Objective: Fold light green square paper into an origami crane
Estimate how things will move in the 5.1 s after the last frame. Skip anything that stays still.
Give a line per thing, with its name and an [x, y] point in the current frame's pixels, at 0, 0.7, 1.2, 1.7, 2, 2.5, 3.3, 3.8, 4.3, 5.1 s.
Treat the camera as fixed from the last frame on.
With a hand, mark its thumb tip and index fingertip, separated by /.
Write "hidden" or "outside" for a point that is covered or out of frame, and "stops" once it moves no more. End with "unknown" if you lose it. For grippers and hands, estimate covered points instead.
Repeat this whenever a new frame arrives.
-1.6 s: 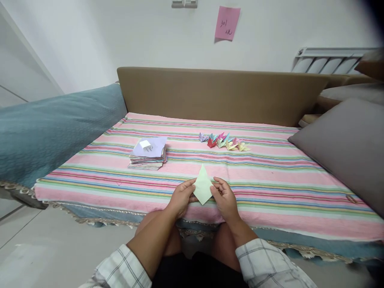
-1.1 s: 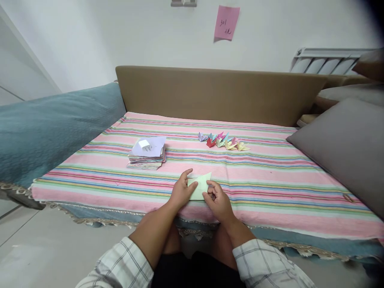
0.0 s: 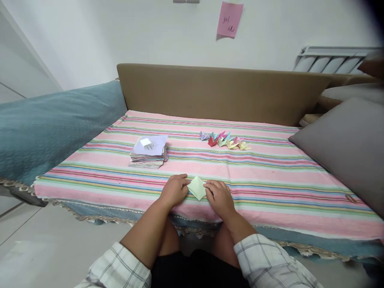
light green origami paper: [197, 189] [197, 188] [198, 186] [198, 188] [198, 188] [198, 187] [200, 187] [200, 188] [202, 187] [209, 185]
left hand: [185, 188]/[194, 184] [194, 196]/[195, 180] [193, 189]/[190, 178] [192, 192]/[195, 180] [191, 186]/[197, 177] [193, 188]/[197, 185] [196, 187]/[203, 184] [200, 193]/[204, 183] [205, 201]/[206, 181] [209, 193]/[209, 189]
right hand: [207, 189]/[203, 186] [207, 189]/[203, 186] [207, 189]/[203, 185] [207, 189]/[203, 186] [207, 188]/[203, 186] [207, 189]/[203, 184] [207, 189]/[205, 187] [206, 191]/[204, 187] [209, 190]/[206, 187] [220, 182]/[215, 178]

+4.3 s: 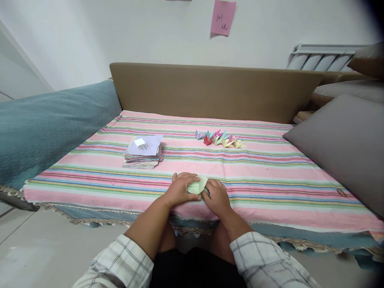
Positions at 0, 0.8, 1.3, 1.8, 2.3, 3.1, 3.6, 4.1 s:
light green origami paper: [197, 186] [204, 185] stops
left hand: [200, 201]/[201, 180] [204, 193]/[203, 189] [206, 193]/[204, 189] [206, 193]/[201, 188] [207, 194]/[201, 187] [206, 193]/[202, 188] [206, 192]/[201, 188] [205, 189]/[202, 188]
right hand: [204, 189]/[201, 186] [215, 181]/[210, 177] [213, 179]/[213, 177] [211, 185]/[210, 180] [209, 182]/[208, 183] [221, 184]/[217, 182] [216, 193]/[206, 185] [215, 191]/[209, 186]

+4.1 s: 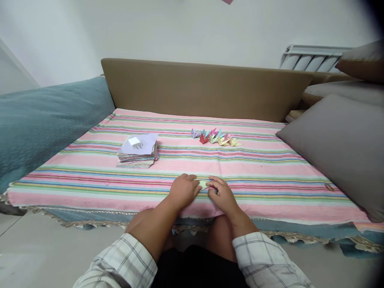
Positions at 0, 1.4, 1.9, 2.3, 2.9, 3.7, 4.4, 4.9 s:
light green origami paper: [203, 185] [203, 186] [201, 185] [202, 185] [202, 185] [202, 186] [198, 184] [195, 186]
left hand: [201, 188]/[198, 187] [198, 187]/[196, 189] [198, 187]/[196, 189] [198, 187]/[197, 188] [198, 187]/[197, 188] [198, 187]/[200, 185] [199, 186]/[199, 186] [187, 183]/[192, 177]
right hand: [211, 189]/[205, 185] [209, 186]/[208, 189] [208, 185]/[209, 189] [212, 185]/[211, 185] [207, 183]/[204, 180] [209, 184]/[203, 184] [204, 194]/[199, 179] [198, 193]/[197, 176]

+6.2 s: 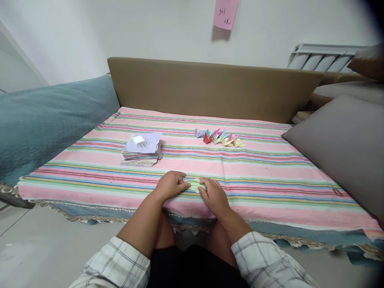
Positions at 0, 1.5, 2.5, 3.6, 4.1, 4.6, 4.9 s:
left hand: [190, 185]/[182, 192] [179, 185]/[186, 184] [185, 209]/[193, 189] [190, 204]/[199, 191] [187, 212]/[198, 193] [190, 209]/[200, 192] [191, 210]/[200, 192]

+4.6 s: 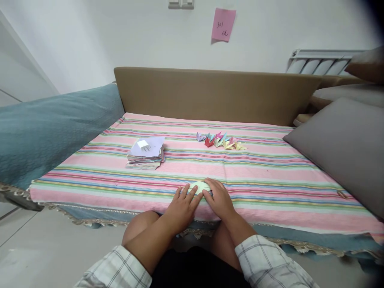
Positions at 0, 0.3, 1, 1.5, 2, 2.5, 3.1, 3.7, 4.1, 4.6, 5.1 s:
right hand: [204, 190]/[203, 180] [209, 188]/[206, 183] [195, 205]/[197, 184] [216, 189]/[212, 184] [217, 189]/[212, 184] [218, 187]/[212, 185] [219, 186]/[212, 184] [213, 187]/[210, 185] [209, 188]/[207, 185] [209, 187]/[210, 189] [208, 187]/[210, 188]

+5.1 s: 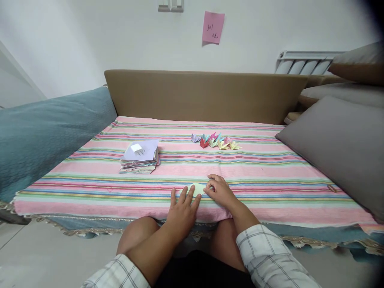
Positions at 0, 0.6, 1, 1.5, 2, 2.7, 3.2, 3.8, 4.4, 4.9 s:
right hand: [205, 189]/[207, 190] [212, 189]/[209, 188] [218, 184]/[213, 184] [207, 208]/[206, 192] [210, 203]/[210, 190] [195, 212]/[194, 187] [195, 205]/[197, 184] [194, 207]/[197, 184] [195, 207]/[196, 186] unknown

